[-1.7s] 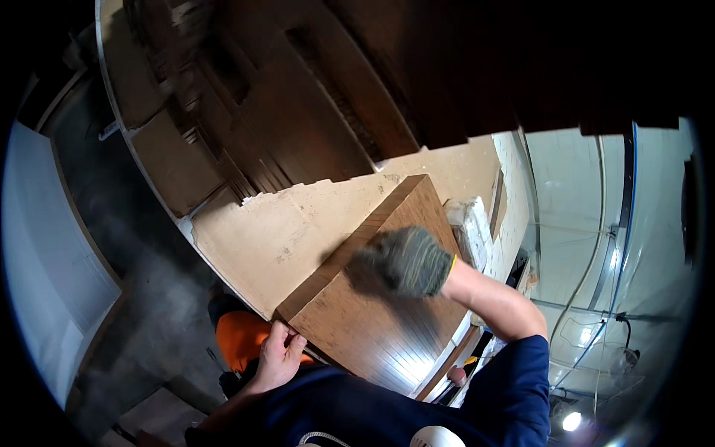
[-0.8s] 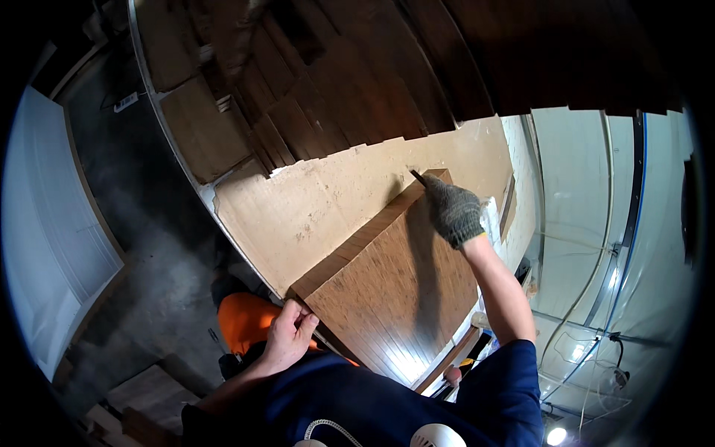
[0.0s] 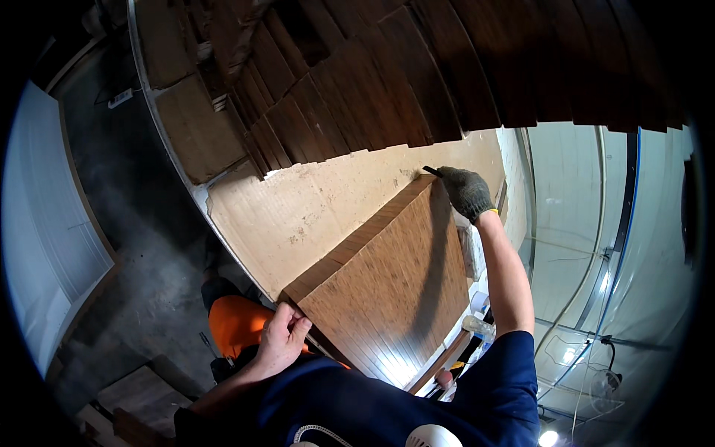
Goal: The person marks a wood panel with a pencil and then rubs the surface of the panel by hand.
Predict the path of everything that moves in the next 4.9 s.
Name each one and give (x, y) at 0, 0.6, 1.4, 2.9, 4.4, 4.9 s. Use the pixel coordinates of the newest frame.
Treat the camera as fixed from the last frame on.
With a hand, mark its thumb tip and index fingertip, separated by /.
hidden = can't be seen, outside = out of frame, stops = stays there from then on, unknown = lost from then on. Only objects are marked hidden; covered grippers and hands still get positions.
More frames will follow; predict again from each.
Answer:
flat dark metal blade: (431, 171) (392, 224) (377, 268) (390, 314) stops
left hand: (309, 319)/(302, 317) (305, 321)/(302, 316) (303, 316)/(299, 315) (395, 176)/(400, 160) (401, 184)/(406, 159) (404, 187)/(418, 159)
right hand: (445, 181)/(441, 174) (418, 228)/(408, 213) (386, 298)/(380, 274) (438, 306)/(441, 301) (442, 308)/(449, 302) (440, 308)/(449, 299)

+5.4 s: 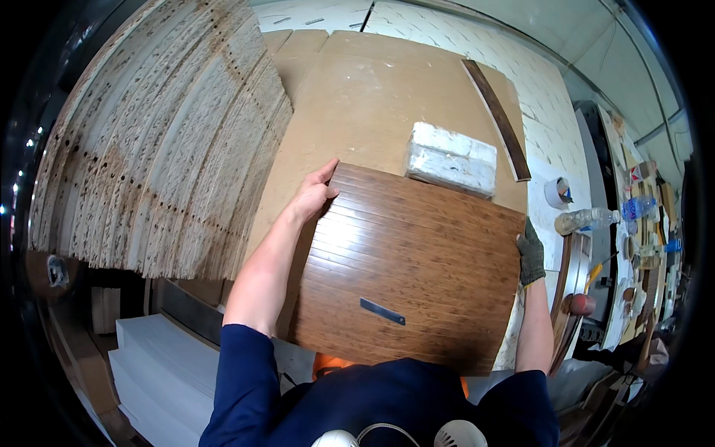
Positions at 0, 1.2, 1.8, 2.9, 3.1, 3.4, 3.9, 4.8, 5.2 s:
brown slatted wood panel: (411, 268) (396, 275) (401, 274) (422, 278) stops
left hand: (338, 193)/(337, 160) (309, 347)/(282, 308) (310, 339)/(294, 314) (293, 329)/(280, 302) (294, 330)/(281, 302) (294, 329)/(281, 300) (294, 328)/(283, 302) (297, 334)/(281, 294) (299, 338)/(282, 291)
right hand: (518, 236)/(523, 218) (531, 266)/(526, 257) (520, 301)/(522, 281) (463, 365)/(484, 347) (461, 365)/(485, 345) (463, 365)/(485, 346) (463, 366)/(485, 346) (464, 362)/(490, 336) (460, 364)/(490, 334)

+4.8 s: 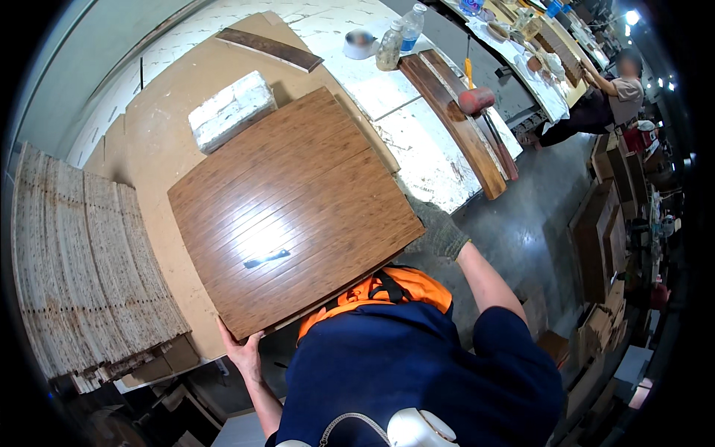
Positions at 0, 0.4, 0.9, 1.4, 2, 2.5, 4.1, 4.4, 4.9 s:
left hand: (260, 334)/(222, 315) (263, 335)/(219, 311) (264, 335)/(220, 309) (262, 338)/(219, 308) (190, 227)/(179, 219) (190, 227)/(183, 210) (192, 241)/(189, 226) (192, 242)/(188, 229) (196, 255)/(194, 242)
right hand: (405, 240)/(405, 200) (403, 244)/(404, 198) (402, 250)/(399, 193) (415, 243)/(405, 188) (348, 137)/(350, 118) (348, 139)/(349, 118) (355, 164)/(360, 132) (356, 171)/(360, 132) (368, 187)/(369, 147)

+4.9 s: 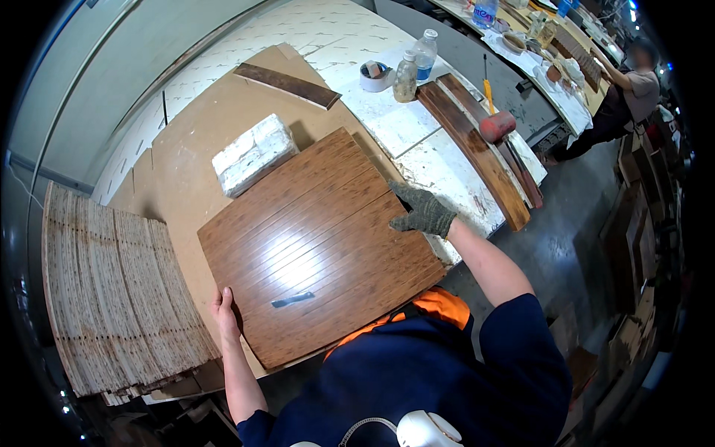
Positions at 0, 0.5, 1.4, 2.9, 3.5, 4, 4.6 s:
flat dark metal blade: (293, 299) (293, 299) (293, 299) (297, 325) (203, 225) (203, 221) (216, 302)
brown slatted wood panel: (315, 247) (316, 248) (317, 251) (299, 264) stops
left hand: (227, 289)/(225, 276) (269, 362)/(240, 328) (296, 358)/(257, 343) (299, 327)/(294, 325) (320, 344)/(323, 342) (330, 338)/(333, 339) (328, 340)/(329, 338)
right hand: (390, 226)/(391, 184) (443, 295)/(436, 233) (451, 269)/(439, 241) (314, 316)/(299, 315) (218, 217)/(210, 215) (213, 209)/(207, 208) (236, 295)/(225, 300)

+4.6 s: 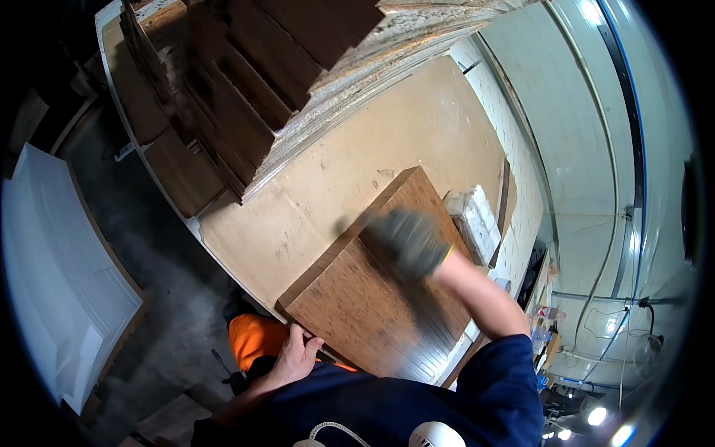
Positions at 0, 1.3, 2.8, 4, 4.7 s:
flat dark metal blade: (366, 217) hidden (423, 158) hidden (337, 240)
right hand: (381, 249)/(367, 227) (360, 283)/(354, 268) (433, 172)/(432, 163) (357, 286)/(337, 269) (325, 326)/(316, 307)

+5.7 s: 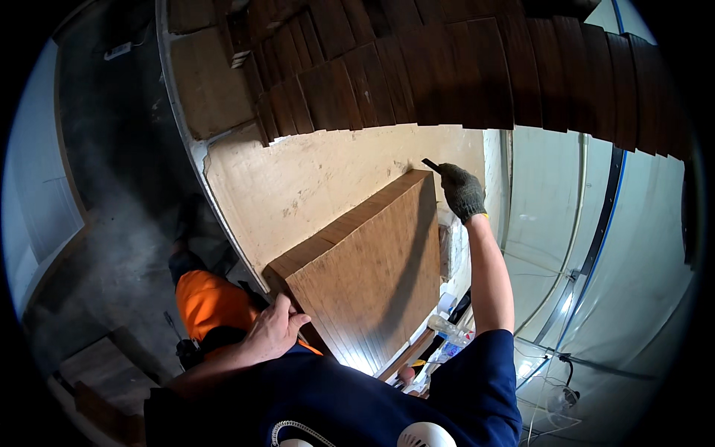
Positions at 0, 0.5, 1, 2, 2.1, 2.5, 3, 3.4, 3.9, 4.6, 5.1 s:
flat dark metal blade: (431, 165) (428, 166) (426, 161) (375, 183) (373, 187) (365, 203) (354, 224) (351, 255) (346, 288) (353, 320) (353, 320)
left hand: (305, 318)/(290, 306) (309, 318)/(291, 309) (309, 318)/(291, 310) (311, 317)/(293, 311) (311, 318)/(293, 310) (310, 317)/(293, 310) (310, 317)/(293, 310) (309, 317)/(292, 308) (307, 316)/(291, 309) (309, 288)/(309, 271) (386, 185)/(388, 164)
right hand: (446, 176)/(444, 168) (443, 172)/(437, 168) (438, 174)/(431, 163) (381, 242)/(369, 208) (378, 258)/(367, 228) (352, 283)/(333, 263) (342, 278)/(329, 254) (338, 284)/(325, 259) (360, 307)/(359, 288) (408, 321)/(412, 322) (406, 316)/(410, 309)

